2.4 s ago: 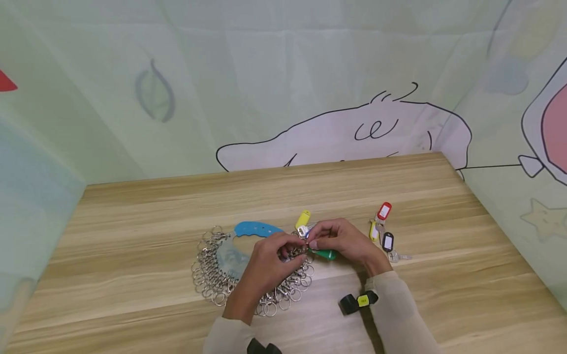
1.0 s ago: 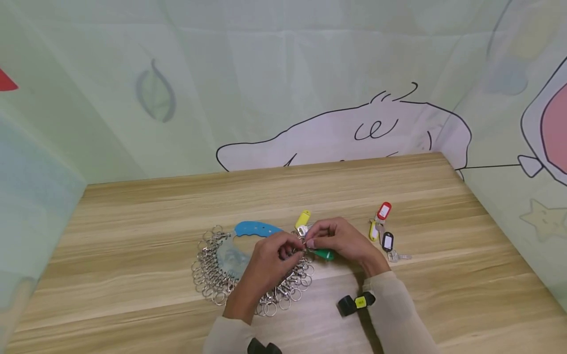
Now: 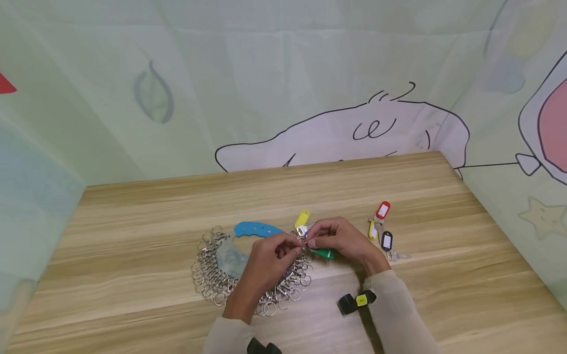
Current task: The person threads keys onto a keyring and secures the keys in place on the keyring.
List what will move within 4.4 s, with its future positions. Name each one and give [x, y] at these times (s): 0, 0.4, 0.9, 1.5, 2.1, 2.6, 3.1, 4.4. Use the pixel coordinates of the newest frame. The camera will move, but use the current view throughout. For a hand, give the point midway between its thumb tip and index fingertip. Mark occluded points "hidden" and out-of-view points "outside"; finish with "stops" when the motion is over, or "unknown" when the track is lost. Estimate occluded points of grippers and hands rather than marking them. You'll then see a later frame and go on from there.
key with green tag: [321, 252] [321, 253] [322, 254] [323, 253] [322, 239] [323, 242] stops
left hand: [291, 248] [290, 247] [291, 249] [292, 247] [295, 258] [301, 263] [299, 259] [296, 252]
right hand: [298, 240] [298, 242] [298, 244] [298, 241] [306, 233] [308, 234] [309, 231] [331, 213]

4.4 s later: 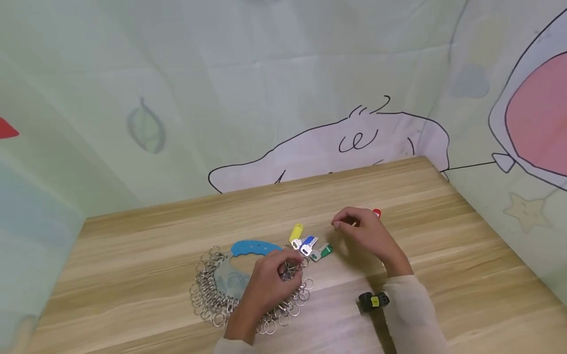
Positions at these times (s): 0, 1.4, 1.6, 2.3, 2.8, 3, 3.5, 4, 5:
key with yellow tag: hidden [364, 233] [366, 231] [363, 208] [354, 221] [340, 231] [319, 263] stops
right hand: [323, 223] [357, 227] [358, 225] [357, 205] [338, 212] [323, 224] [298, 259] stops

